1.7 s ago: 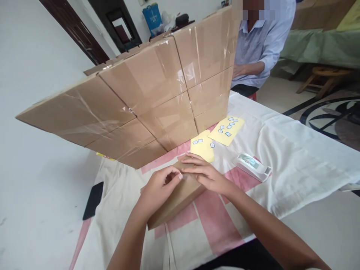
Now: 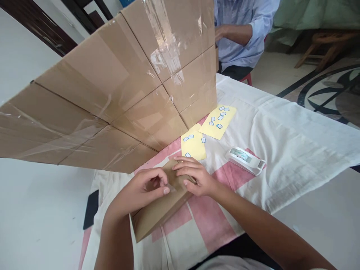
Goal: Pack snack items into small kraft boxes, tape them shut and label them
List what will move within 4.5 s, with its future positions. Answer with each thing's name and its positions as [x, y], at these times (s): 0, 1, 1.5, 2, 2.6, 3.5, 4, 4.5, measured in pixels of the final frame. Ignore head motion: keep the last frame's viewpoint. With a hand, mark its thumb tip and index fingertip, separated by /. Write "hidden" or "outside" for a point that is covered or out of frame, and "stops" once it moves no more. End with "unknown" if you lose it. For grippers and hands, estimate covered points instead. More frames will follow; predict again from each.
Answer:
small kraft box: [161, 201] [163, 200] [163, 200] [162, 195] [146, 194] stops
strip of clear tape: [171, 187] [174, 181] [170, 178] [165, 179] [152, 174] stops
left hand: [171, 186]/[164, 189] [174, 171]/[173, 161] [178, 183]/[175, 164] [168, 196]/[164, 164] [191, 202]/[197, 200] [203, 179]/[208, 177] [207, 177]/[205, 164] [206, 177]/[205, 164]
right hand: [182, 182]/[176, 179] [182, 182]/[175, 178] [180, 184]/[175, 179] [186, 178]/[181, 159] [206, 143]/[205, 141] [203, 147]/[201, 142] [206, 147]/[202, 139] [202, 146]/[200, 142]

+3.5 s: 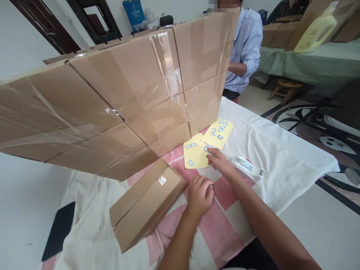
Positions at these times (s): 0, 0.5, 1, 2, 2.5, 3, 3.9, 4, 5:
small kraft box: [146, 204] [146, 204] [146, 204] [140, 198] [128, 207] [141, 198] stops
blue-bordered label sticker: [206, 149] [205, 149] [205, 150] [200, 156] [185, 181] [182, 189] [180, 188] [179, 188] [180, 195]
strip of clear tape: [162, 180] [162, 180] [162, 180] [147, 193] [140, 199] [155, 190] [156, 190] [156, 190] [158, 192]
left hand: [210, 186]/[214, 184] [211, 185]/[209, 172] [211, 185]/[210, 172] [181, 187]/[161, 171] [140, 218]/[136, 204] [155, 212]/[152, 199] [158, 213]/[153, 199] [158, 214]/[153, 199] [179, 198]/[160, 198]
right hand: [208, 155]/[204, 151] [210, 155]/[205, 148] [206, 154]/[203, 150] [201, 158]/[202, 156] [188, 183]/[187, 182] [184, 190]/[181, 191] [180, 188]/[177, 188] [180, 188]/[175, 179] [180, 192]/[177, 180]

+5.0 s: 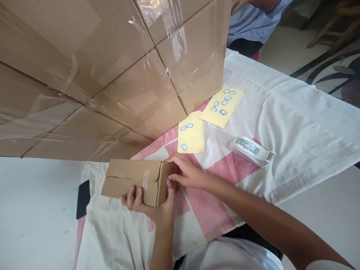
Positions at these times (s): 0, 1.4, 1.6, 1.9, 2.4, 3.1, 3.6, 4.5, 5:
small kraft box: [139, 181] [146, 162] [146, 162] [121, 160] [213, 127] [299, 85] [273, 67] [283, 58] [279, 62]
blue-bordered label sticker: [168, 181] hidden hidden hidden hidden hidden [296, 81] [301, 71] [298, 71]
strip of clear tape: [146, 178] hidden hidden hidden [234, 130] hidden hidden hidden hidden
right hand: [169, 177]/[165, 166] [167, 186]/[162, 168] [166, 181]/[164, 169] [194, 158]/[169, 154] [273, 178]/[274, 142] [317, 116]/[323, 105] [282, 124]/[293, 103] [279, 124]/[286, 109] [280, 124]/[284, 112]

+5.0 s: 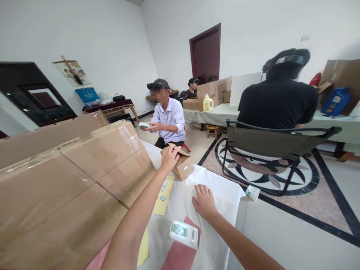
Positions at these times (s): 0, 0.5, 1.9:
small kraft box: [179, 162] [178, 161] [171, 158]
blue-bordered label sticker: [186, 167] [185, 168] [178, 164]
left hand: [179, 154]/[180, 150] [181, 160]/[179, 159] [175, 165]/[171, 158]

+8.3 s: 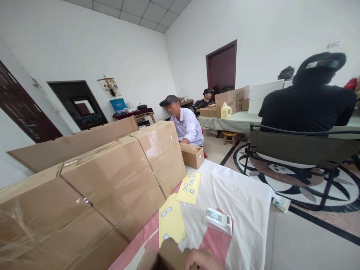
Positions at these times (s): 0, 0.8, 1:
small kraft box: [163, 258] [168, 263] outside
right hand: outside [197, 268]/[190, 268] outside/[195, 269]

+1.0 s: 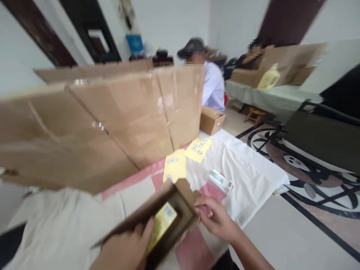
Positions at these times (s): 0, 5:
small kraft box: [155, 227] [164, 185]
right hand: [198, 210]/[193, 207] [246, 192]/[235, 194]

